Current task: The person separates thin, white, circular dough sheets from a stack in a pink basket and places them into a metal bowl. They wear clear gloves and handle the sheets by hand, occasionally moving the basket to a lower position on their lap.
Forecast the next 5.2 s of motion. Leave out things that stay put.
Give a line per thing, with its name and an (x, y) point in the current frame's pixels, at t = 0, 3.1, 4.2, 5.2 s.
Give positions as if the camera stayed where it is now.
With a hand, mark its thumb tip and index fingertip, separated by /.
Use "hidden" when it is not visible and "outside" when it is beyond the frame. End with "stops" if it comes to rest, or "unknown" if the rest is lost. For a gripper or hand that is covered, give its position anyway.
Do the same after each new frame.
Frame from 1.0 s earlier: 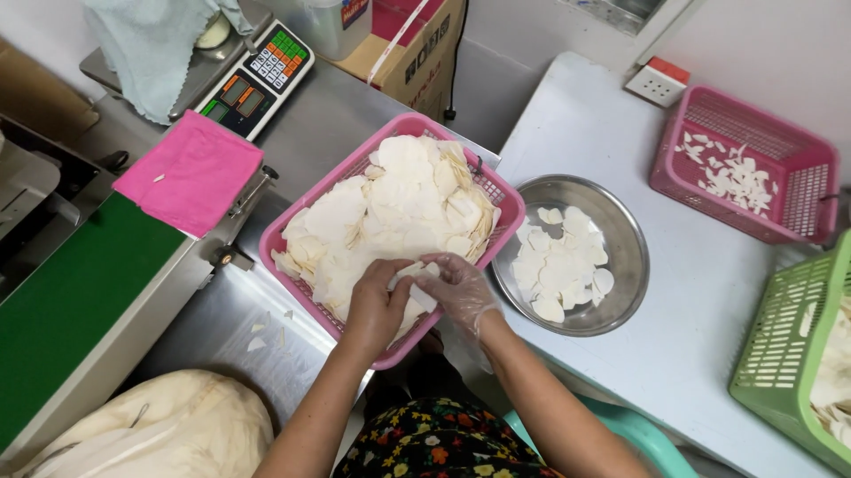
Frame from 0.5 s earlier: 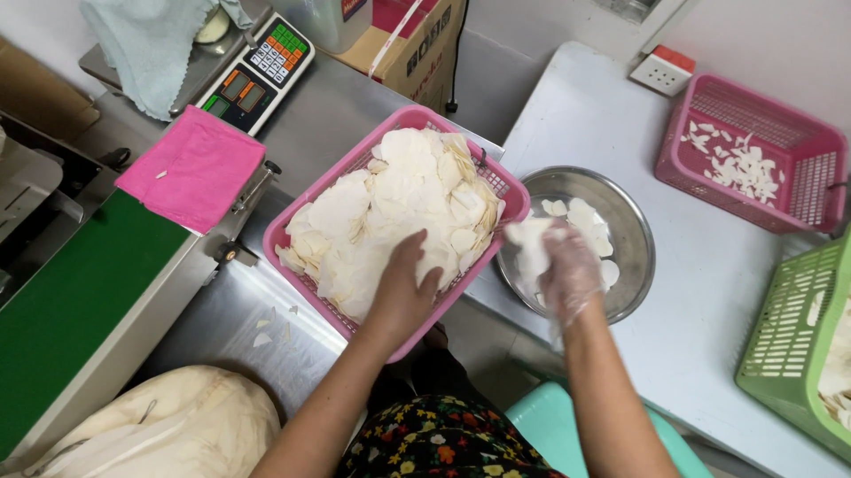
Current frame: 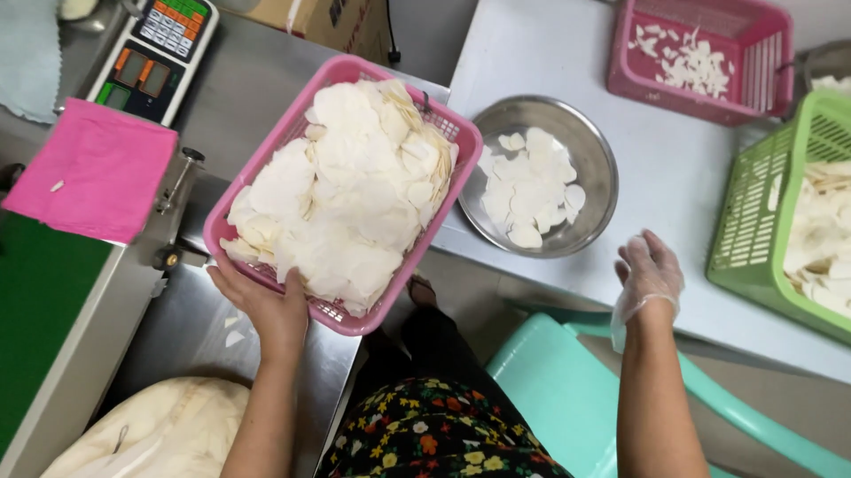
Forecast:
pink basket of white sheets: (343, 194) outside (279, 49) (361, 167)
left hand: (296, 277)/(222, 259) (320, 373)/(310, 361) (184, 136)/(129, 106) (311, 244)/(276, 237)
right hand: (631, 240)/(645, 235) outside outside (441, 120)/(430, 91)

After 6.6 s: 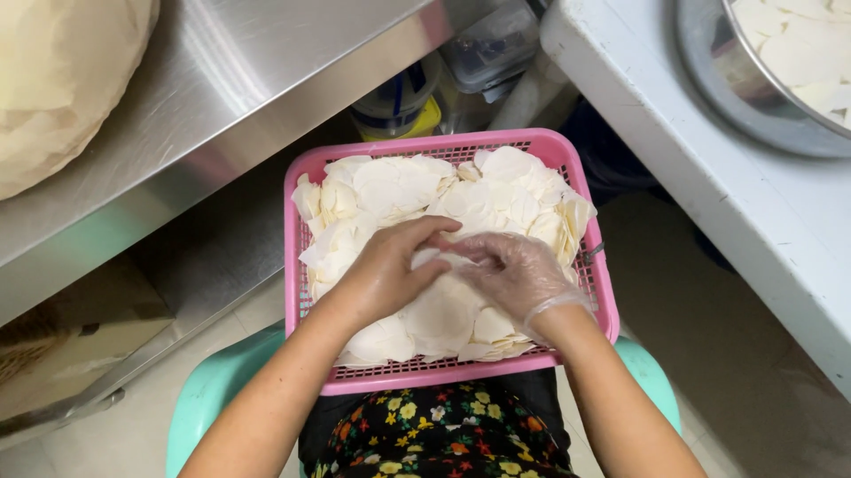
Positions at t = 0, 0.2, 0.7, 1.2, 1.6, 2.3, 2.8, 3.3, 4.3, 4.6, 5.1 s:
round metal bowl: (795, 60) (795, 60) (795, 60) (795, 60) (838, 22) (738, 93) stops
bunch of thin white sheets: (441, 258) (464, 258) (474, 255) (537, 229) hidden hidden hidden hidden hidden hidden hidden
small white sheet fragment: hidden hidden hidden hidden hidden hidden hidden hidden hidden (402, 234) (292, 98)
left hand: (442, 262)/(461, 225) (425, 246)/(438, 213) (499, 264)/(492, 212) (462, 211)/(464, 185) (452, 206)/(457, 205) (397, 200)/(414, 193) (407, 230)/(412, 213) (414, 231)/(417, 224) (406, 227)/(407, 226) (425, 226)/(429, 219) (343, 48)/(319, 64)
right hand: (454, 277)/(450, 251) (475, 262)/(470, 236) (512, 219)/(473, 230) (537, 225)/(539, 210) (795, 83)/(834, 64) (512, 209)/(515, 201) (475, 232)/(477, 227) (440, 244)/(440, 218) (450, 253)/(450, 245) (440, 243)/(442, 233) (473, 237)/(486, 206)

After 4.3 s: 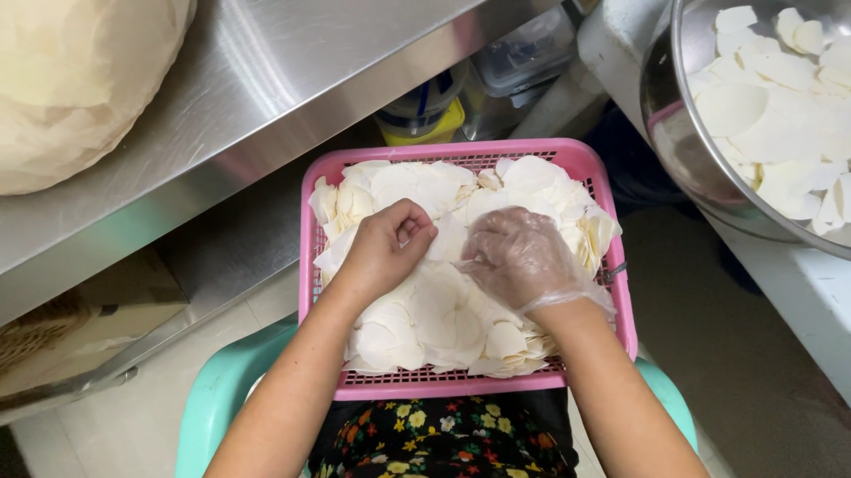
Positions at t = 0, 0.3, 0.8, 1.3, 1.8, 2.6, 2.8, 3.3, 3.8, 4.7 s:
round metal bowl: (779, 119) (779, 119) (779, 119) (779, 119) (779, 119) (779, 119) (779, 119) (779, 119) (779, 119) (844, 76)
small white sheet fragment: hidden (422, 238) (326, 98) (326, 26) outside stops
bunch of thin white sheets: hidden hidden hidden (531, 246) (528, 231) (518, 235) (502, 231) (492, 236) (520, 225) outside
narrow white sheet fragment: hidden hidden hidden hidden hidden (452, 218) (458, 219) (460, 220) (460, 200) outside
left hand: (429, 233)/(429, 232) (449, 234)/(453, 227) (392, 55)/(365, 70) (482, 201)/(490, 197) (476, 231)/(478, 226) (478, 220)/(489, 197) (487, 228)/(498, 207) (486, 225)/(489, 201) (488, 203)/(488, 189) (752, 43)/(728, 39)
right hand: (471, 263)/(472, 254) (462, 252)/(465, 241) (497, 248)/(512, 217) (527, 219)/(528, 207) (545, 214)/(542, 197) (532, 216)/(523, 193) (526, 211)/(506, 201) (515, 219)/(505, 219) (508, 224)/(514, 209) outside

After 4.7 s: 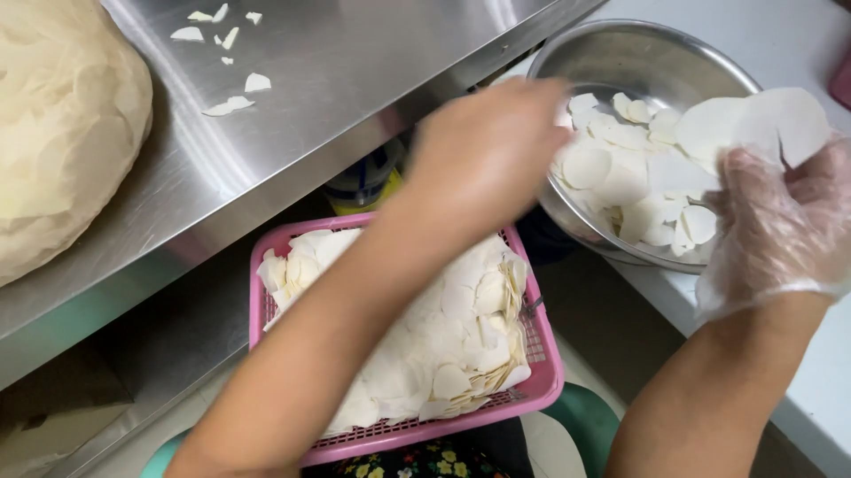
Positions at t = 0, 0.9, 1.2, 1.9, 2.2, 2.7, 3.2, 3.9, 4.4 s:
pink basket of white sheets: (403, 329) (398, 323) (396, 336) (381, 350) (381, 342) (381, 343) (380, 347) (393, 349) (380, 364)
left hand: (556, 134)/(546, 131) (259, 286)/(242, 270) (247, 309)/(243, 281) (209, 327)/(201, 294) (209, 322)/(199, 290) (202, 328)/(189, 297) (197, 342)/(185, 311) (228, 319)/(199, 281) (339, 297)/(313, 242)
right hand: (738, 153)/(780, 123) (499, 303)/(523, 271) (511, 302)/(519, 283) (506, 297)/(511, 280) (501, 286)/(514, 269) (503, 281)/(514, 264) (520, 257)/(514, 254) (555, 281)/(551, 284) (427, 337)/(439, 288)

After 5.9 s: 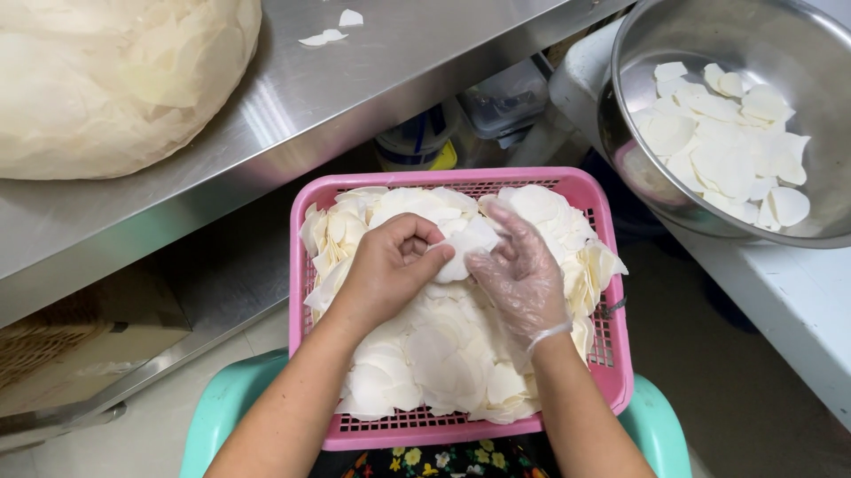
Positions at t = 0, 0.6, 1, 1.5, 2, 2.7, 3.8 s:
bunch of thin white sheets: (464, 247) (465, 257) (449, 288) (433, 299) (425, 298) (428, 301) (435, 314)
left hand: (444, 252)/(439, 250) (458, 258)/(459, 237) (433, 280)/(433, 262) (406, 290)/(402, 272) (377, 285)/(388, 265) (412, 321)/(399, 270) (409, 310)/(402, 307)
right hand: (470, 254)/(498, 200) (491, 238)/(489, 227) (472, 282)/(479, 251) (459, 300)/(466, 265) (468, 295)/(465, 267) (457, 299)/(461, 272) (459, 291)/(463, 278)

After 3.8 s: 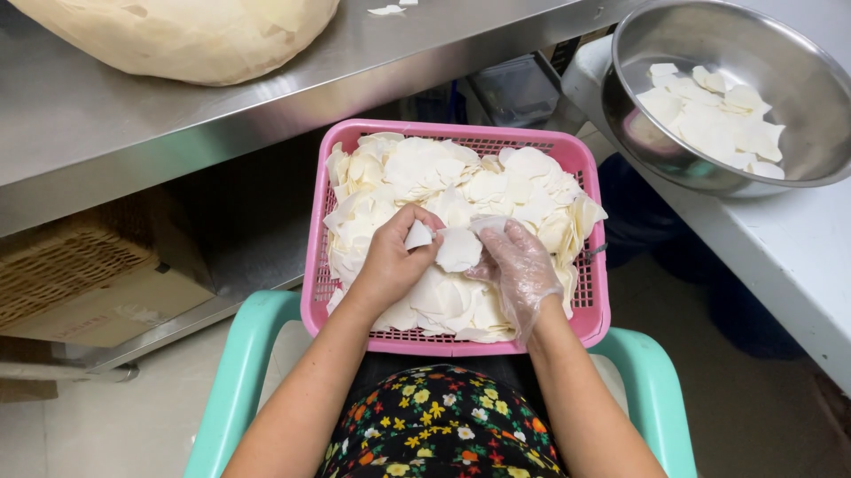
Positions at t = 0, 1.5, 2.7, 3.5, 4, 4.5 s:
bunch of thin white sheets: (459, 247) (455, 243) (730, 34) hidden hidden hidden
left hand: (438, 236)/(433, 232) (442, 226)/(446, 206) (419, 217)/(418, 175) (441, 217)/(437, 182) (439, 224)/(441, 182) (424, 219)/(426, 185)
right hand: (481, 231)/(483, 224) (468, 242)/(462, 229) (758, 38)/(740, 32) (473, 224)/(471, 186) (447, 236)/(462, 186) (479, 222)/(465, 189)

